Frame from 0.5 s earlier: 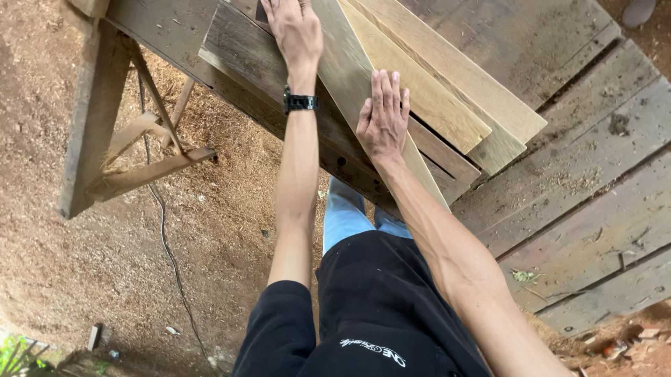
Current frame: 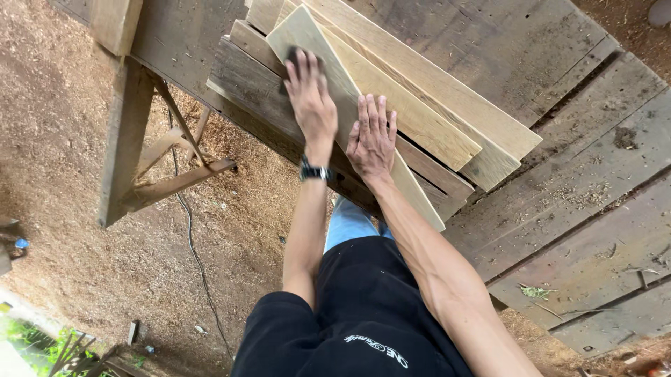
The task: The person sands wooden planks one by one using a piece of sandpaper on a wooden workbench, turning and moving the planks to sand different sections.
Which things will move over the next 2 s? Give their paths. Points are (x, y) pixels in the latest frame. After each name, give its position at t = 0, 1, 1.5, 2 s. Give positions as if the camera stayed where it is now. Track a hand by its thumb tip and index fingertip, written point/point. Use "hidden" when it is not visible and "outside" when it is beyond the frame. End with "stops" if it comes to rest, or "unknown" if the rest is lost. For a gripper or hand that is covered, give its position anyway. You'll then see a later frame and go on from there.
dark piece of sandpaper: (303, 65) (297, 54) (294, 40) hidden
left hand: (320, 76)/(310, 52) (319, 70)/(311, 44) (320, 46)/(318, 22) (315, 57)/(325, 51)

